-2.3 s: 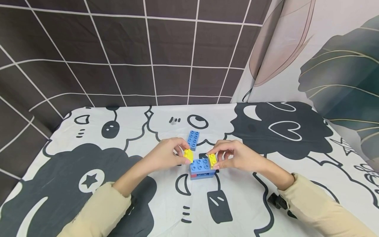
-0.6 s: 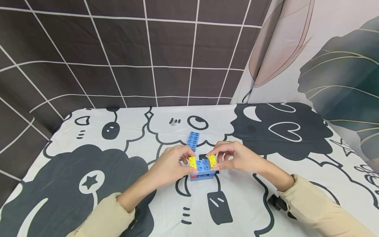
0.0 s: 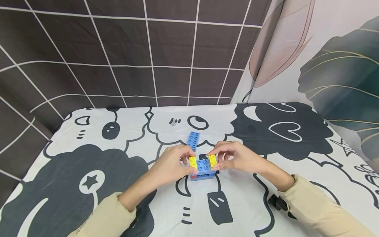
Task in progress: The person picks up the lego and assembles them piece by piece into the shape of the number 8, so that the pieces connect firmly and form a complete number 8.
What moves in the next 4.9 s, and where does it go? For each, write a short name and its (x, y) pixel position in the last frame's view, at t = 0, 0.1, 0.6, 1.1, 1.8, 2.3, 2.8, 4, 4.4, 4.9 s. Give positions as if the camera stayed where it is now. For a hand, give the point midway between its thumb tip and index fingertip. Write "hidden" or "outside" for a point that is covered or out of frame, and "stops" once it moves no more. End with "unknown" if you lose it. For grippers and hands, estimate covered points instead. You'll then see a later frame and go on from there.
long blue lego brick: (193, 141) (193, 141) (193, 141) (193, 141) (193, 141) (193, 141) (193, 141) (193, 141) (199, 144) (201, 144)
right hand: (214, 163) (214, 163) (214, 164) (214, 164) (214, 164) (214, 163) (215, 150) (201, 138) (208, 142) (209, 144)

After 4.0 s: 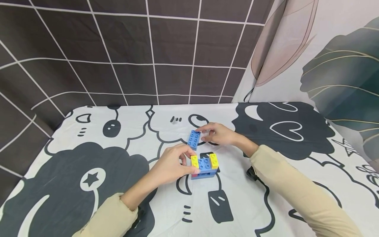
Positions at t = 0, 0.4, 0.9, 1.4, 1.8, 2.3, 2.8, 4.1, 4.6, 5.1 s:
long blue lego brick: (194, 140) (200, 143) (202, 143) (206, 146) (212, 144) (211, 150) (206, 158) stops
right hand: (202, 136) (209, 141) (210, 143) (214, 146) (222, 144) (222, 150) (217, 157) stops

